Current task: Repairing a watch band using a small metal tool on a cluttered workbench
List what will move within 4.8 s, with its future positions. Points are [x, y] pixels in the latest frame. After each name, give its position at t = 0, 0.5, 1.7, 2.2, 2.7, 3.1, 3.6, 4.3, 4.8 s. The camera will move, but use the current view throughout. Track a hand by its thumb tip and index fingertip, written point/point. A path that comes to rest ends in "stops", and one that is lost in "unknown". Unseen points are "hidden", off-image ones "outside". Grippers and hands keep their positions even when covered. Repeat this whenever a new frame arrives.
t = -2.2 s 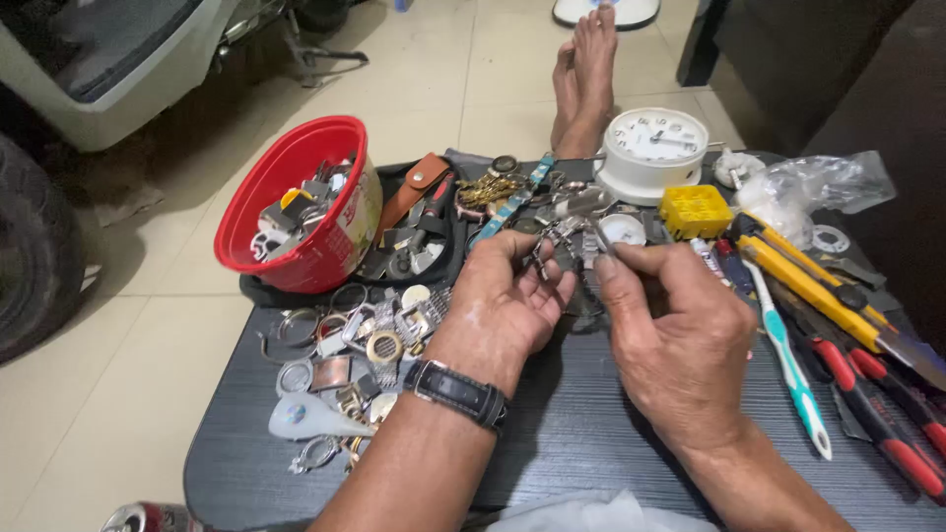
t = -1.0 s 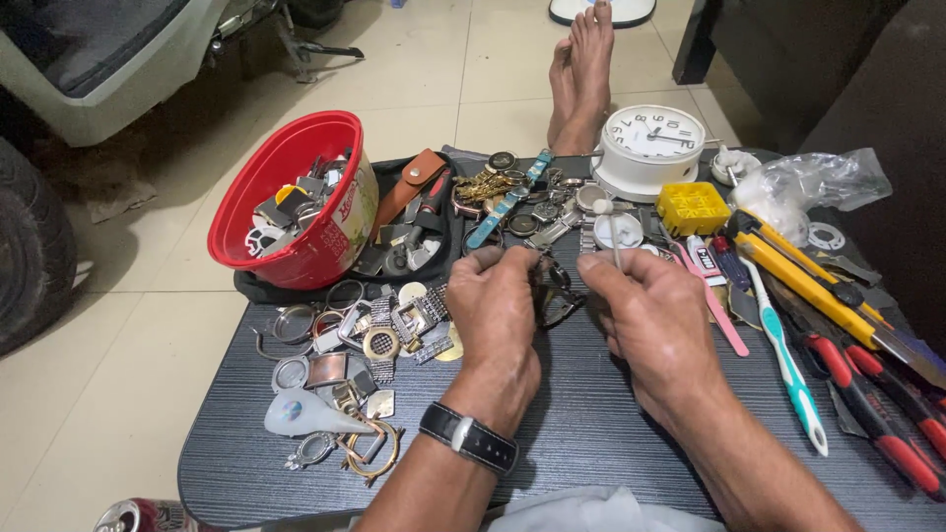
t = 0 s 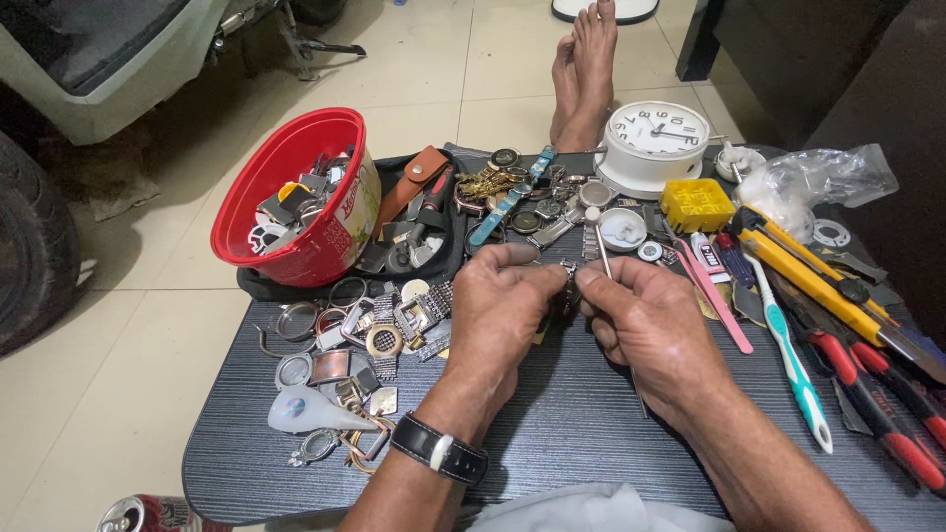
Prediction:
small metal watchmaker's hammer: [608, 272] [608, 269] [630, 279] [630, 286] [645, 286] [647, 277] [631, 287] stops
dark metal link-band wristwatch: [569, 287] [573, 279] [581, 279] [581, 270] [588, 264] [590, 277] [587, 284] [588, 283] [584, 295]
left hand: [563, 277]/[533, 255] [562, 281]/[536, 260] [584, 310]/[561, 307] [563, 301]/[559, 294] [569, 285]/[570, 278] [556, 263]/[556, 256] [572, 286]/[569, 270] [578, 288]/[551, 256] [571, 290]/[545, 265]
right hand: [585, 274]/[581, 281] [588, 273]/[583, 283] [605, 274]/[601, 278] [607, 267]/[605, 273] [626, 266]/[624, 278] [625, 249]/[625, 261] [605, 268]/[602, 278] stops

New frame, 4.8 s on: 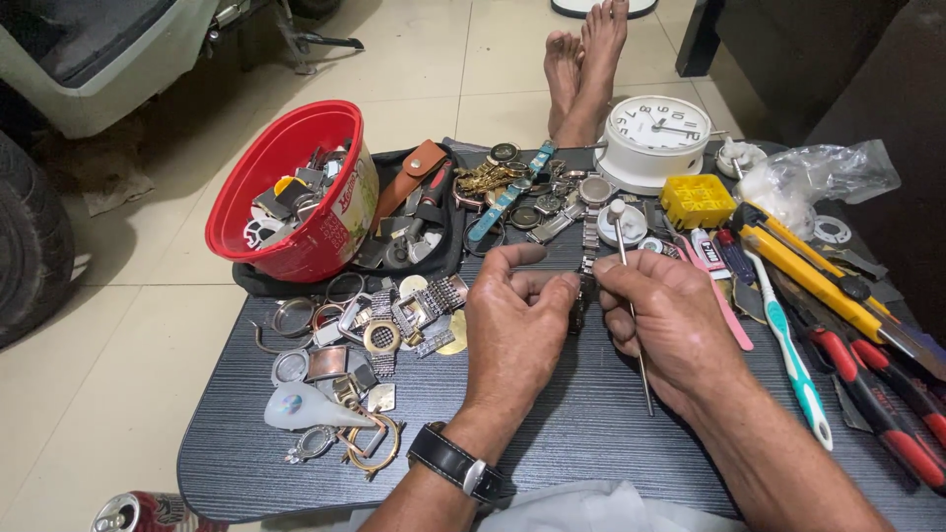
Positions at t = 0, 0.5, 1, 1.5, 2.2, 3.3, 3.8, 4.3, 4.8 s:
small metal watchmaker's hammer: [628, 284] [617, 279] [617, 283] [629, 295] [642, 288] [604, 273] [600, 265] [613, 255] [595, 277]
left hand: [570, 285]/[543, 259] [570, 287]/[539, 256] [564, 283]/[532, 255] [551, 263]/[524, 248] [550, 262]/[529, 249] [570, 283]/[541, 261] [574, 278]/[546, 263] [566, 274]/[537, 257] [569, 277]/[536, 255]
right hand: [598, 264]/[599, 273] [589, 275]/[592, 281] [600, 270]/[588, 275] [625, 288]/[608, 298] [637, 280]/[619, 288] [584, 260]/[583, 271] [584, 264]/[586, 272] [598, 257]/[598, 263] [576, 286]/[582, 285]

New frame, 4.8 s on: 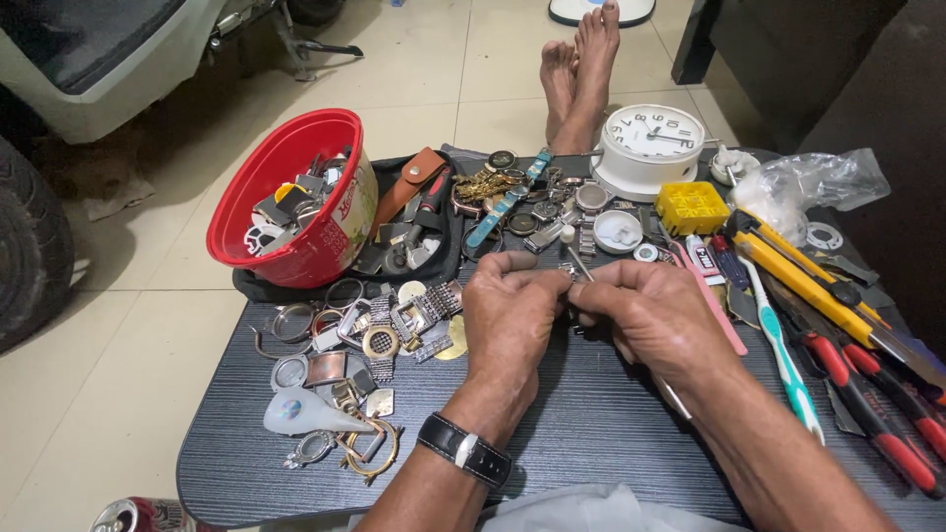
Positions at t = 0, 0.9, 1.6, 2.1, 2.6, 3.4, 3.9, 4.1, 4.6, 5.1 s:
small metal watchmaker's hammer: [594, 284] [608, 275] [627, 295] [652, 298] [646, 297] [650, 294] [599, 305] [653, 296] [625, 269] [635, 270]
dark metal link-band wristwatch: [569, 284] [577, 296] [573, 296] [574, 294] [572, 296] [571, 297] [569, 294] [570, 296] [583, 301] [585, 302]
left hand: [568, 283]/[537, 262] [567, 282]/[543, 264] [558, 280]/[535, 261] [558, 277]/[536, 261] [556, 279]/[536, 264] [552, 279]/[535, 264] [549, 274]/[535, 262] [552, 277]/[536, 262] [571, 289]/[549, 271] [575, 292]/[550, 270]
right hand: [575, 292]/[582, 292] [591, 285]/[588, 279] [624, 297]/[607, 306] [652, 300]/[634, 300] [645, 306]/[629, 309] [646, 302]/[631, 306] [603, 326]/[591, 333] [649, 289]/[634, 296] [595, 266]/[598, 270] [594, 275]/[600, 260]

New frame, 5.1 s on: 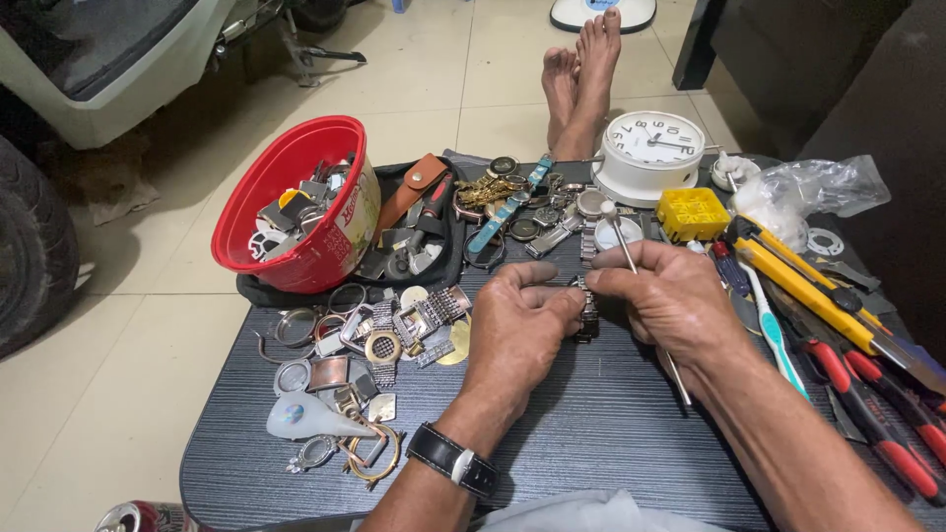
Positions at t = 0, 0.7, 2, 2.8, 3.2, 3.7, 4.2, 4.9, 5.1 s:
small metal watchmaker's hammer: [636, 275] [633, 276] [638, 289] [629, 291] [623, 294] [618, 294] [620, 290] stops
dark metal link-band wristwatch: [585, 307] [582, 306] [583, 309] [620, 344] [618, 347] [597, 354] [596, 342] stops
left hand: [576, 297]/[551, 275] [571, 298]/[545, 277] [564, 287]/[549, 274] [595, 294]/[580, 282] [593, 315]/[580, 296] [590, 299]/[579, 309] [568, 308]/[574, 298] stops
right hand: [595, 281]/[601, 266] [594, 277]/[596, 271] [611, 318]/[590, 258] [594, 298]/[595, 285] [593, 300]/[594, 290] [589, 304]/[586, 291] [590, 307]/[590, 296] [606, 317]/[599, 301] [603, 309]/[600, 291]

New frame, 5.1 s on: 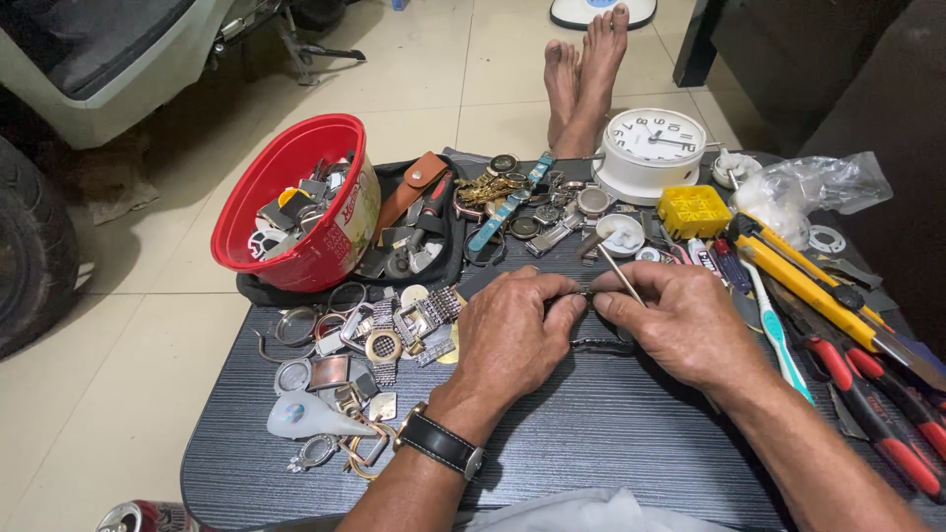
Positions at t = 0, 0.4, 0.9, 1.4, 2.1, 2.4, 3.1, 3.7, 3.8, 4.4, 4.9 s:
left hand: [572, 307]/[575, 298] [570, 305]/[575, 299] [568, 309]/[577, 310] [571, 311]/[578, 320] [568, 304]/[578, 313] [566, 302]/[576, 313] [568, 309]/[576, 321] [570, 313]/[574, 331] stops

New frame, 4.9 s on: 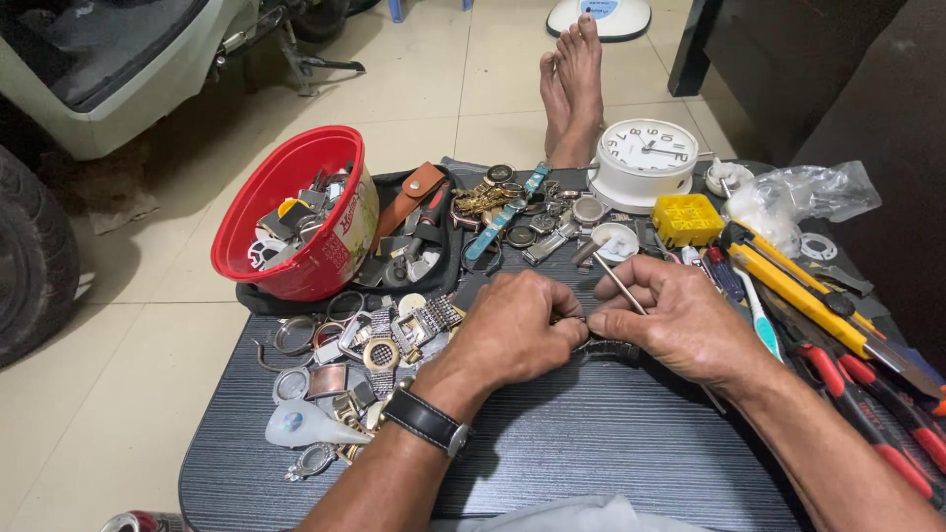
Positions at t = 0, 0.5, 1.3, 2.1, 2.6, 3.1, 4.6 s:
small metal watchmaker's hammer: [628, 294] [626, 295] [631, 307] [645, 286] [620, 307] [648, 288] [642, 304]
left hand: [571, 330]/[576, 340] [576, 325]/[578, 321] [578, 329]/[578, 326] stops
right hand: [597, 327]/[601, 296] [598, 316]/[595, 292] [646, 332]/[652, 346] [654, 311]/[653, 323] [633, 330]/[632, 348] [670, 319]/[667, 303] [657, 337]/[651, 327]

